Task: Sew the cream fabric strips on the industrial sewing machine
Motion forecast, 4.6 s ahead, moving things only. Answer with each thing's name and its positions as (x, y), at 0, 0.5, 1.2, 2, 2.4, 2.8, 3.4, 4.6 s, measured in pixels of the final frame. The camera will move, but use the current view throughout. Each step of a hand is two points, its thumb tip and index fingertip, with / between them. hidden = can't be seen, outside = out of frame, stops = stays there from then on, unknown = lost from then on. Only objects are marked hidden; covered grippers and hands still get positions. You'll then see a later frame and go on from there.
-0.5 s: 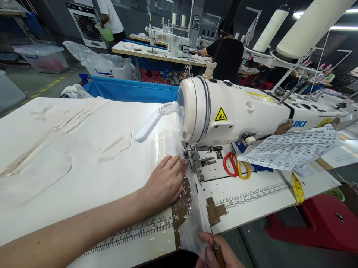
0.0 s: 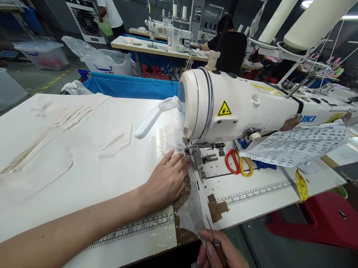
long cream elastic strip: hidden (201, 197) (207, 224) (187, 224) (181, 259) outside hidden (201, 257)
sheer white fabric piece: (191, 205) (192, 197) (216, 188) (213, 207) stops
wooden-handled awl: hidden (216, 230) (243, 201) (250, 215) outside outside hidden hidden
left hand: (184, 176)/(190, 162) (185, 182)/(191, 167) (193, 230)/(188, 221) (181, 258)/(177, 248) outside outside unknown

